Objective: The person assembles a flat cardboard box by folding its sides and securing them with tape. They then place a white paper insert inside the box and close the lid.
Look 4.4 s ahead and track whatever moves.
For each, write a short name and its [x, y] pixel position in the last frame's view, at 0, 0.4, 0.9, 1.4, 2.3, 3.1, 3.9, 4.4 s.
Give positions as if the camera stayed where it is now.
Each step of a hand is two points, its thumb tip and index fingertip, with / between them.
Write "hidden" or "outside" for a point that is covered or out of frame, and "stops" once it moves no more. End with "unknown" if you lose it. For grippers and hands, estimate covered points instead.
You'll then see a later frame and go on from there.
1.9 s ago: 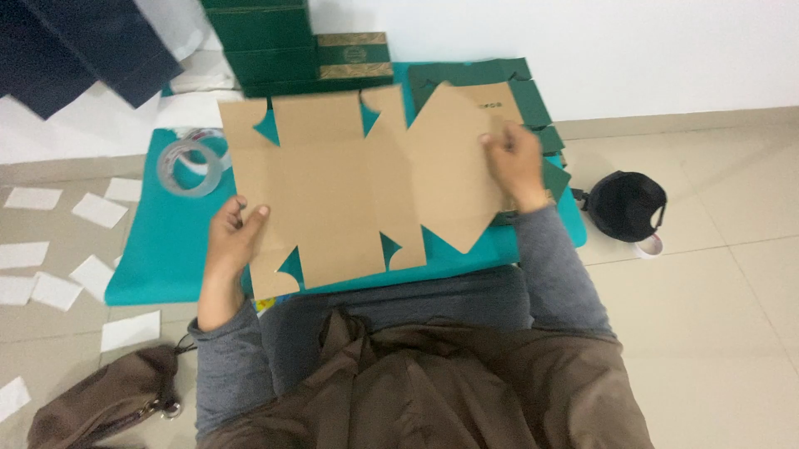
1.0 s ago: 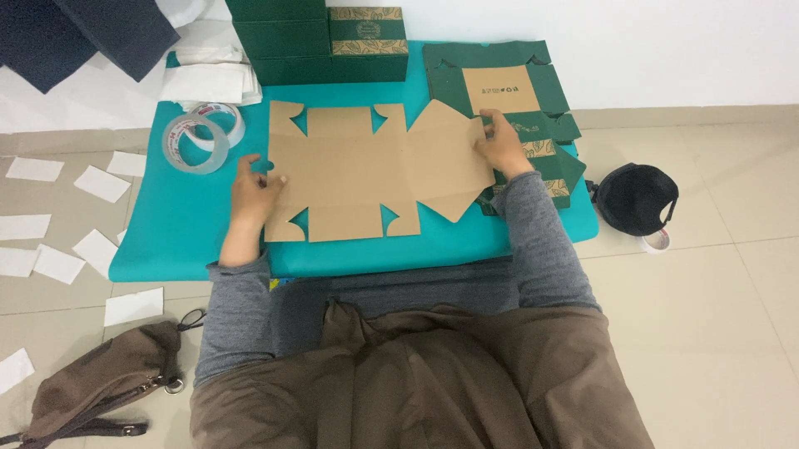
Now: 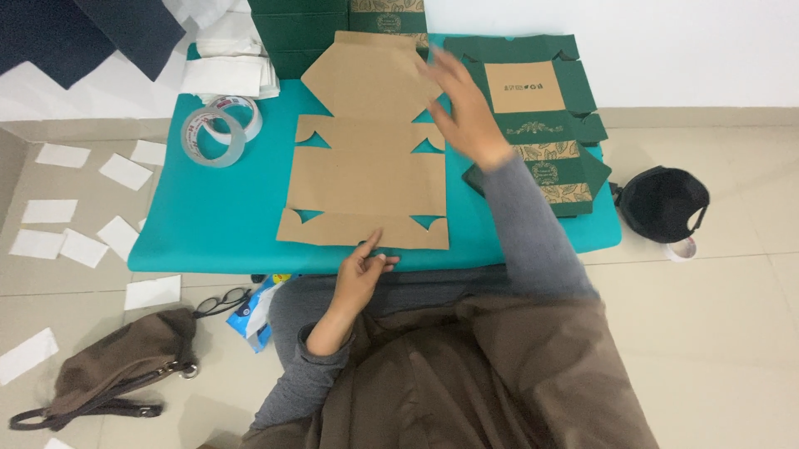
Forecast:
left hand: [383, 257]/[380, 230] [407, 270]/[403, 238] [418, 257]/[416, 210] [417, 255]/[416, 226] [410, 244]/[409, 208] [418, 245]/[410, 210] [341, 224]/[310, 193] [332, 237]/[297, 197]
right hand: [432, 97]/[418, 66] [475, 217]/[477, 195] [463, 215]/[468, 189] [468, 221]/[469, 215] [447, 260]/[417, 221] [411, 230]/[409, 187] [399, 267]/[412, 227] [414, 259]/[408, 223]

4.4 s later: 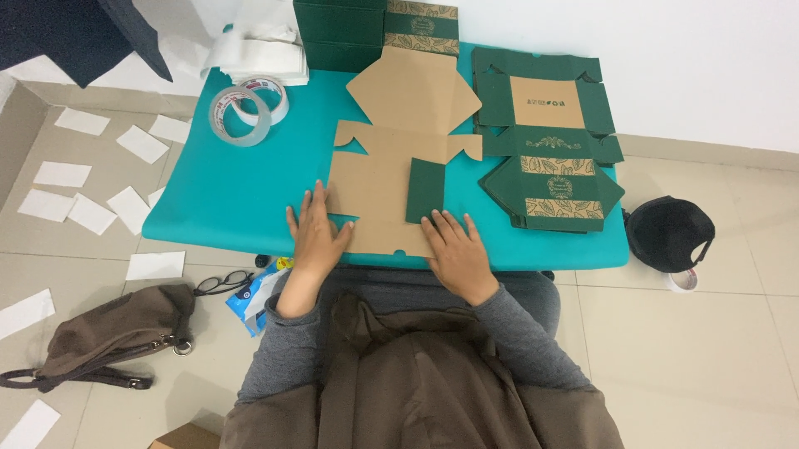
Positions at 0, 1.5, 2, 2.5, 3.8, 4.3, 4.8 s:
green and brown cardboard box blank: [399, 155] [407, 157] [412, 155] [412, 153] [416, 154] stops
pair of tape rolls: [246, 111] [246, 111] [250, 106] [241, 63] [263, 28] [267, 39] [267, 39]
left hand: [347, 226]/[318, 183] [390, 193]/[385, 162] [263, 133]/[239, 94] [258, 91]/[242, 48] [292, 78]/[287, 33] [403, 264]/[410, 229] [392, 253]/[364, 210]
right hand: [425, 256]/[423, 220] [384, 262]/[389, 212] [383, 263]/[388, 212] [385, 263]/[389, 212] [387, 260]/[393, 207] [437, 258]/[451, 214] [431, 275]/[458, 222]

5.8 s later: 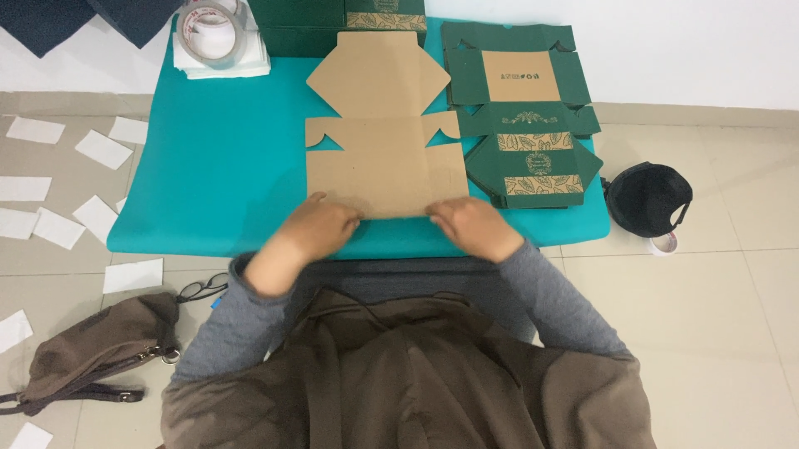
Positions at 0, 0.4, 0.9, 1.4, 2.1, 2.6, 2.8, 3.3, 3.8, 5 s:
left hand: [355, 221]/[360, 220] [347, 192]/[343, 166] [378, 240]/[382, 201] [349, 219]/[340, 188] [348, 219]/[349, 220] [411, 269]/[418, 236] [408, 264]/[421, 227] [400, 266]/[412, 226] [399, 260]/[411, 224] [387, 277]/[382, 236]
right hand: [432, 218]/[427, 210] [437, 188]/[436, 170] [378, 235]/[384, 196] [428, 203]/[439, 178] [471, 206]/[461, 204] [454, 250]/[454, 236] [421, 260]/[429, 230] [405, 262]/[413, 221] [419, 264]/[417, 240] [386, 268]/[391, 225]

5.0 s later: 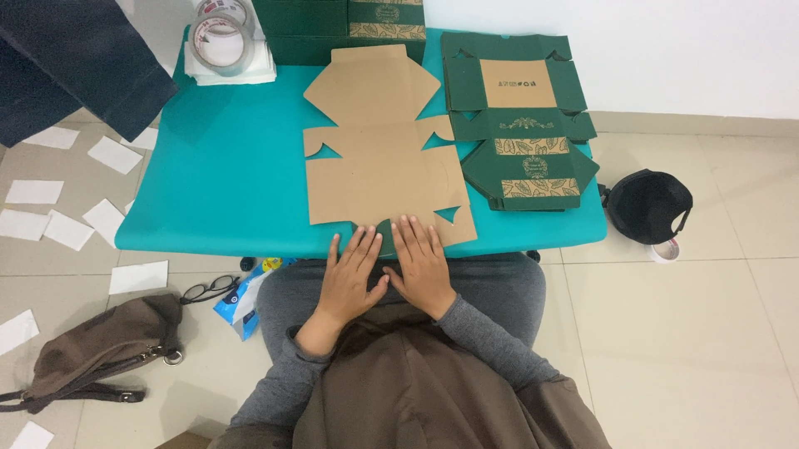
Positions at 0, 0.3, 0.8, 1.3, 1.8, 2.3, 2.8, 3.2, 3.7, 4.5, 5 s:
green and brown cardboard box blank: [381, 152] [381, 154] [370, 160] [371, 167] [368, 169] [369, 165] [372, 166] [371, 163] [371, 163] [371, 157] [377, 157]
left hand: [387, 278]/[382, 236] [384, 261]/[372, 218] [360, 258]/[335, 228] [307, 245]/[289, 221] [321, 242]/[306, 212] [316, 225]/[289, 203] [345, 235]/[332, 194] [365, 224]/[358, 190] [414, 203]/[402, 170] [416, 191]/[407, 164] [422, 194]/[416, 172]
right hand: [386, 269]/[390, 226] [387, 269]/[391, 227] [392, 269]/[398, 229] [441, 232]/[455, 216] [428, 224]/[441, 193] [421, 239]/[429, 193] [410, 270]/[410, 202] [424, 259]/[412, 209] [432, 244]/[421, 222] [437, 201]/[427, 200] [434, 205]/[424, 197]

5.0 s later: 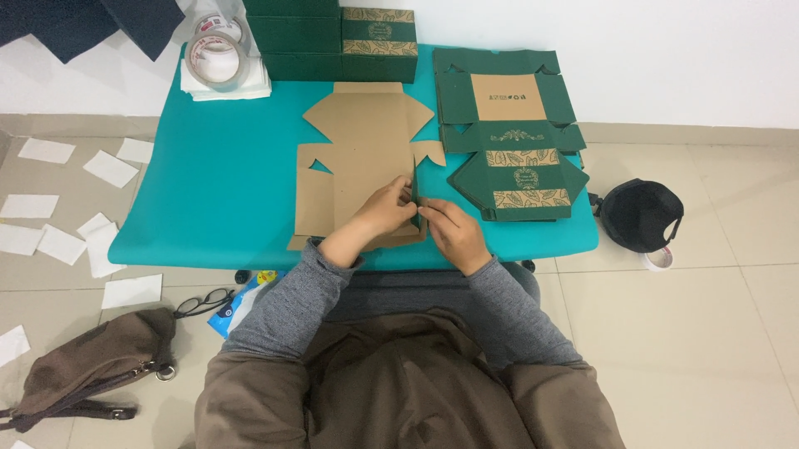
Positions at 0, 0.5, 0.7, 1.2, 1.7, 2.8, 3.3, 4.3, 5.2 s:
green and brown cardboard box blank: [371, 168] [370, 167] [371, 168] [367, 165] [368, 165] [361, 165] [354, 169] [360, 161] [358, 164]
left hand: [415, 204]/[409, 183] [422, 207]/[414, 187] [415, 209]/[408, 193] [299, 212]/[297, 193] [312, 226]/[302, 191] [324, 226]/[337, 220] [324, 232]/[336, 226] [338, 228]/[339, 197] [324, 201]/[315, 183]
right hand: [428, 215]/[417, 207] [432, 221]/[418, 185] [425, 228]/[413, 187] [380, 241]/[375, 209] [333, 208]/[320, 201] [354, 211]/[337, 180] [356, 216]/[336, 192] [343, 219]/[333, 185] [338, 246]/[321, 196]

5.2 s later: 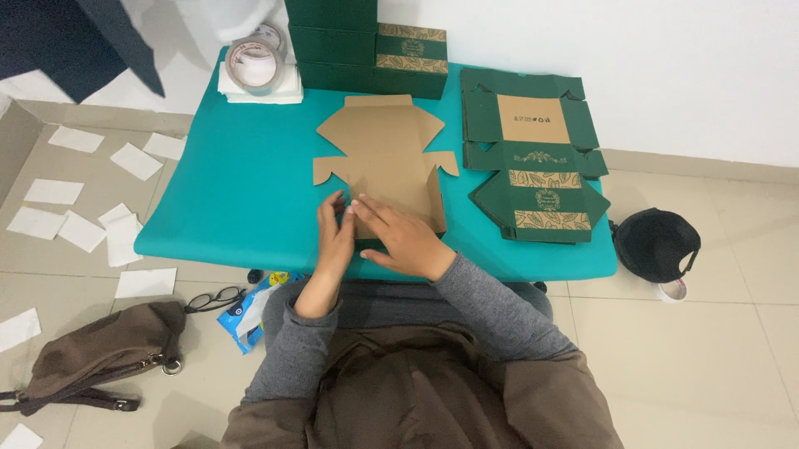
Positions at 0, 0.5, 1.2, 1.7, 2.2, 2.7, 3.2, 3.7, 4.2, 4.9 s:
left hand: [349, 209]/[342, 190] [356, 250]/[343, 219] [377, 245]/[346, 197] [336, 204]/[335, 184] [341, 195]/[343, 179] [346, 190]/[335, 159] [337, 185]/[360, 171] [341, 177]/[354, 158] [330, 127]/[323, 111] [354, 119]/[369, 137]
right hand: [362, 254]/[350, 203] [360, 261]/[344, 217] [456, 215]/[447, 196] [444, 198]/[435, 173] [443, 183]/[444, 160] [439, 182]/[446, 154] [446, 183]/[413, 168] [454, 184]/[419, 168] [447, 131]/[452, 113] [412, 117]/[412, 132]

